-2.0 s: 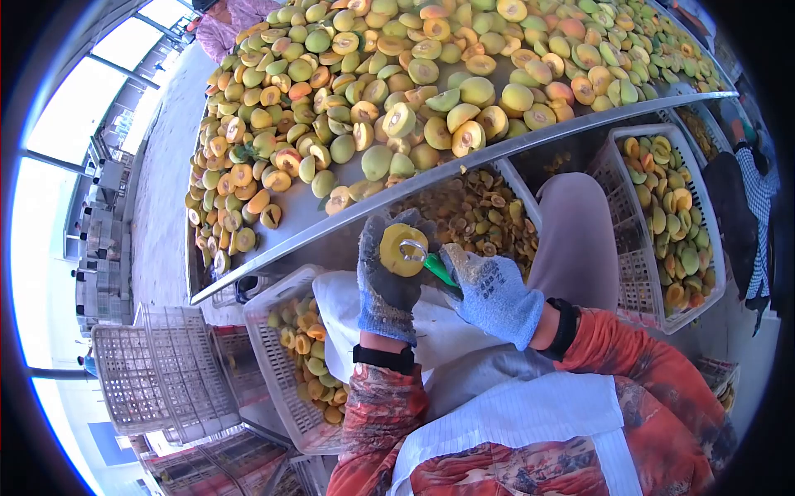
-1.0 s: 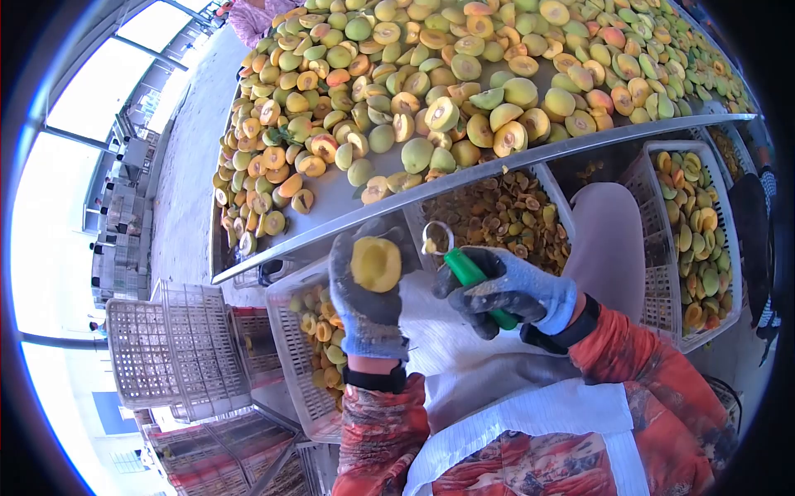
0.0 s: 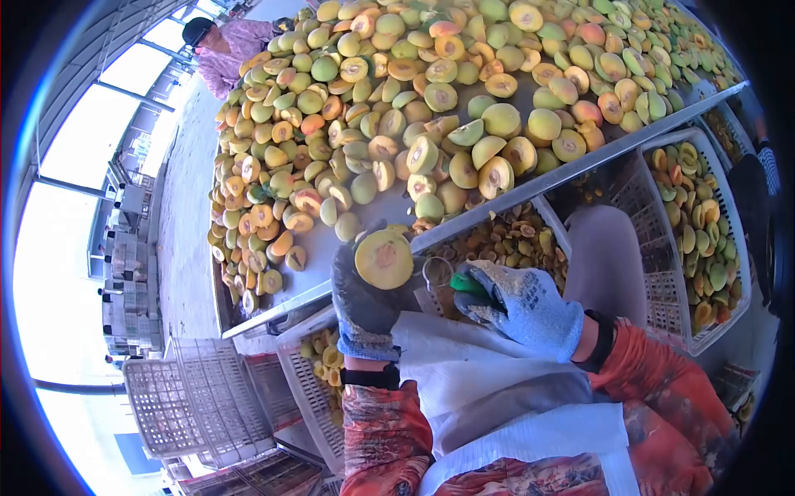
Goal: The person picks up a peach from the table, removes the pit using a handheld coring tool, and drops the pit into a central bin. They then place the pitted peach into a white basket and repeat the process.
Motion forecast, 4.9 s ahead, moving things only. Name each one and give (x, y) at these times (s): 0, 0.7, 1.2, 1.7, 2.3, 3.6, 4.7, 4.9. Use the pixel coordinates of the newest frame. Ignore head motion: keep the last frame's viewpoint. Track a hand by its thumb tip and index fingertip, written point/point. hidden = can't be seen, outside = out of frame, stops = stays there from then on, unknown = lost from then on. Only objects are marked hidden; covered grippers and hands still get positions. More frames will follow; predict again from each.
green-handled coring tool: (463, 283) (434, 349) (441, 377) (434, 363) (440, 358) (447, 364) (474, 309) (500, 256)
large green peach half: (384, 259) (396, 352) (403, 374) (396, 359) (422, 349) (433, 332) (411, 300) (398, 300)
left hand: (375, 255)/(377, 225) (411, 345)/(377, 317) (415, 366)/(401, 344) (378, 344)/(373, 322) (401, 329)/(404, 315) (413, 314)/(414, 290) (379, 290)/(401, 266) (368, 289)/(390, 270)
right hand: (474, 311)/(476, 273) (449, 378)/(456, 342) (439, 398)/(440, 387) (445, 395)/(449, 362) (459, 387)/(456, 355) (450, 399)/(447, 375) (479, 329)/(471, 317) (502, 278)/(509, 253)

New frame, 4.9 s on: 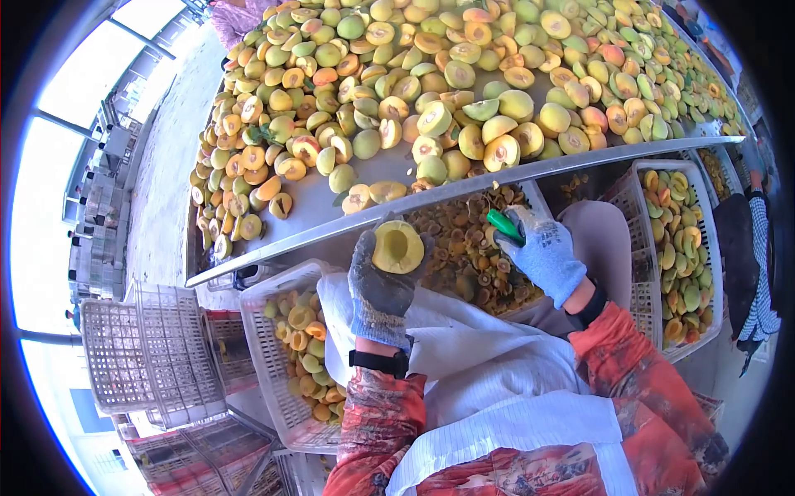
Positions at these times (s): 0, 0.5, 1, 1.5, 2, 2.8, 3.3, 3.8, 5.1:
green-handled coring tool: (501, 223) (441, 264) (440, 306) (486, 244) (485, 240) (477, 241) (500, 225) (481, 236) (436, 273)
large green peach half: (396, 247) (419, 253) (427, 279) (333, 284) hidden hidden hidden hidden hidden
orange-yellow peach half: (358, 198) (358, 198) (358, 198) (358, 198) (358, 198) (358, 198) (358, 198) (358, 198) (383, 243)
left hand: (365, 232)/(389, 217) (390, 236)/(410, 220) (403, 258)/(417, 247) (303, 278)/(320, 263) (299, 334)/(277, 328) (360, 380)/(339, 375) (355, 374)/(354, 374) (350, 368)/(346, 370) (364, 236)/(376, 221)
right hand: (500, 245)/(509, 222) (463, 277)/(457, 254) (467, 322)/(450, 294) (477, 267)/(476, 246) (481, 257)/(483, 244) (476, 258)/(472, 243) (497, 241)/(494, 225) (477, 250)/(477, 236) (447, 293)/(454, 266)

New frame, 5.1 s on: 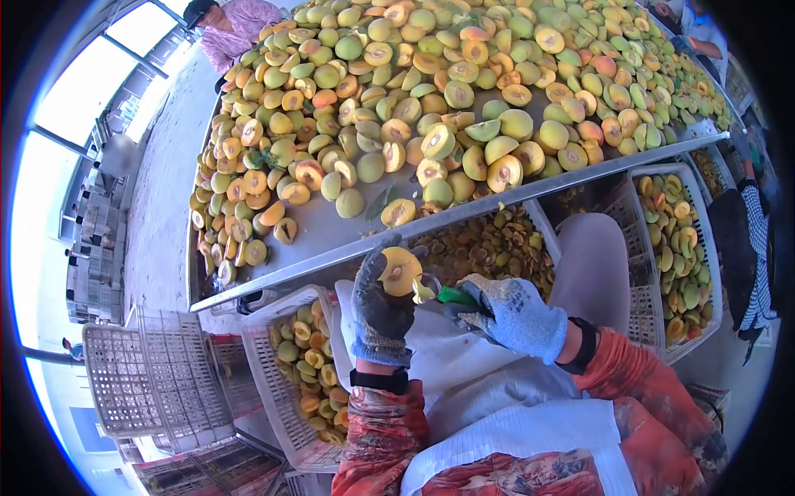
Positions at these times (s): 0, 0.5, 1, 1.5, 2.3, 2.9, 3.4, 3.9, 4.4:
green-handled coring tool: (452, 296) (473, 298) (494, 291) (493, 313) (481, 313) (501, 309) (511, 291) (502, 270) (533, 252)
orange-yellow peach half: (399, 270) (429, 292) (446, 282) (479, 296) (475, 286) (486, 278) (483, 262) (479, 260) (441, 291)
left hand: (381, 265)/(391, 248) (431, 287)/(417, 253) (420, 257)/(442, 246) (485, 280)/(462, 259) (456, 262)/(459, 253) (475, 246)/(479, 242) (470, 228)/(484, 228) (446, 247)/(453, 221) (426, 271)/(452, 260)
right hand: (464, 315)/(469, 289) (478, 325)/(487, 282) (505, 311)/(513, 281) (493, 332)/(494, 319) (486, 336)/(486, 309) (508, 346)/(495, 336) (528, 322)/(498, 315) (498, 273)/(487, 270) (534, 273)/(543, 249)

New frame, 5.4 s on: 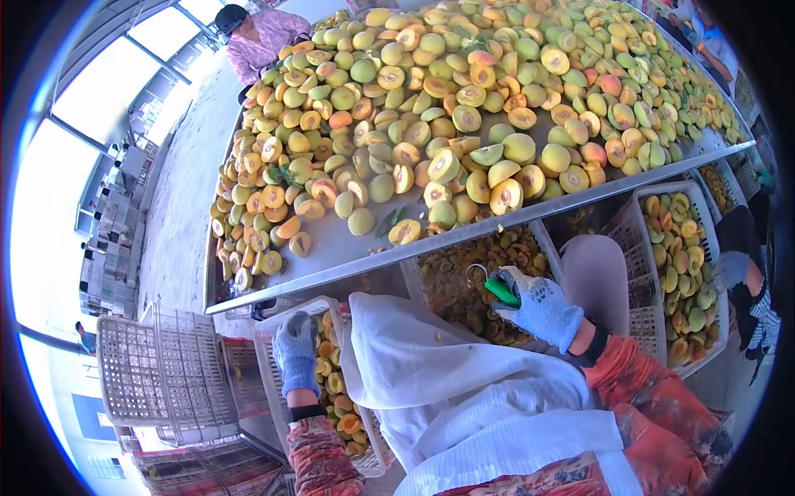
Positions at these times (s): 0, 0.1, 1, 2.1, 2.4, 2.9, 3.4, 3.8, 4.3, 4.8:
green-handled coring tool: (498, 289) (498, 286) (433, 320) (461, 339) (470, 336) (515, 273) (477, 281) (493, 278) (509, 273) (440, 315)
yellow peach half: (404, 232) (404, 232) (403, 313) (445, 314) (456, 310) (429, 286) (401, 295) hidden hidden hidden
small green-skinned peach half: (360, 221) (360, 221) (360, 221) (360, 221) (360, 221) (360, 221) (360, 221) (360, 221) (377, 251) (405, 299)
left hand: (312, 318)/(307, 315) (343, 269)/(330, 269) (375, 294)/(394, 274) (432, 290)/(439, 284) (450, 285)/(456, 283) (405, 261)/(428, 256) (402, 297)/(400, 261) (303, 331)/(292, 320) (358, 206)/(353, 204) (384, 296)/(396, 275)
right hand: (498, 306)/(503, 281) (500, 304)/(508, 286) (436, 344)/(451, 317) (466, 363)/(470, 329) (471, 368)/(474, 349) (509, 309)/(504, 291) (471, 304)/(479, 288) (493, 300)/(490, 277) (511, 293)/(505, 274) (447, 333)/(449, 294)

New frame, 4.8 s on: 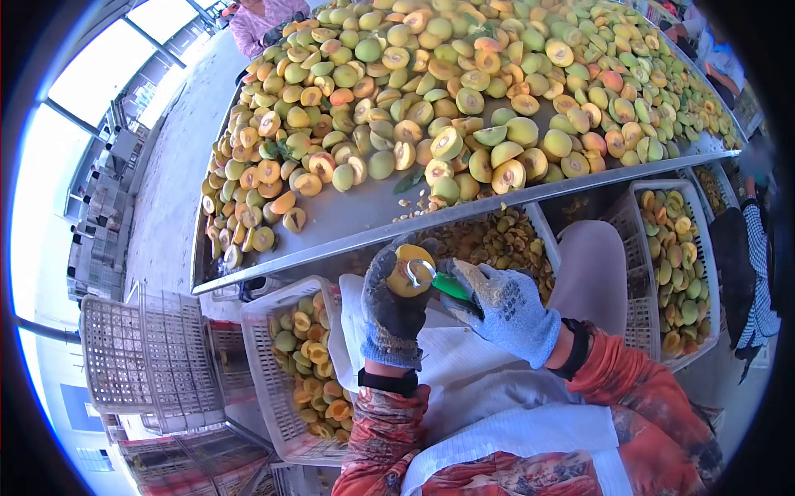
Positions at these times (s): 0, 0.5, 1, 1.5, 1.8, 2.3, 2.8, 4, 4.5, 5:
green-handled coring tool: (447, 285) (453, 304) (450, 310) (458, 335) (459, 309) (471, 314) (520, 249) (468, 286) (455, 321) (521, 259)
small green-skinned peach half: (409, 270) (394, 291) (422, 310) (435, 324) (435, 295) (448, 292) (462, 249) (439, 268) (427, 282) hidden
left hand: (389, 264)/(400, 244) (420, 295)/(409, 267) (405, 286)/(427, 272) (425, 293)/(435, 282) (435, 272)/(435, 263) (444, 265)/(450, 257) (461, 217)/(466, 214) (422, 241)/(438, 229) (397, 265)/(414, 248) (399, 178)/(390, 169)
right hand: (454, 305)/(458, 264) (458, 323)/(458, 287) (464, 328)/(455, 290) (456, 353)/(465, 324) (456, 328)/(457, 332) (474, 344)/(469, 325) (523, 275)/(501, 278) (472, 303)/(481, 278) (455, 335)/(454, 309) (518, 278)/(521, 253)

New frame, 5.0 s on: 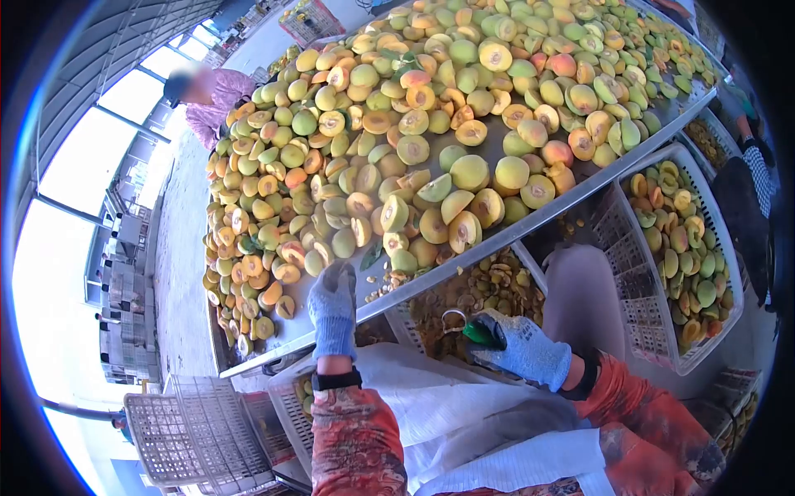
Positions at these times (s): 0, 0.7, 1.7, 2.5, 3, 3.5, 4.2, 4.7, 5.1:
green-handled coring tool: (476, 332) (487, 322) (412, 419) (416, 414) (394, 412) (395, 422) (396, 406) (416, 378) (452, 327)
large pale green peach half: (394, 213) (341, 279) (376, 413) (405, 371) hidden hidden (382, 372) (397, 341) (363, 340)
left hand: (346, 274)/(339, 263) (332, 276)/(349, 261) (374, 416)/(367, 388) (392, 360)/(383, 345) (382, 347)/(372, 328) (374, 371)/(369, 360) (364, 356)/(370, 342) (361, 325)/(371, 313) (332, 342)/(347, 321)
right hand: (473, 354)/(477, 325) (484, 346)/(490, 314) (410, 439)/(417, 417) (414, 448)/(420, 422) (401, 444)/(396, 423) (401, 442)/(396, 429) (401, 442)/(394, 415) (420, 413)/(414, 387) (460, 341)/(467, 320)

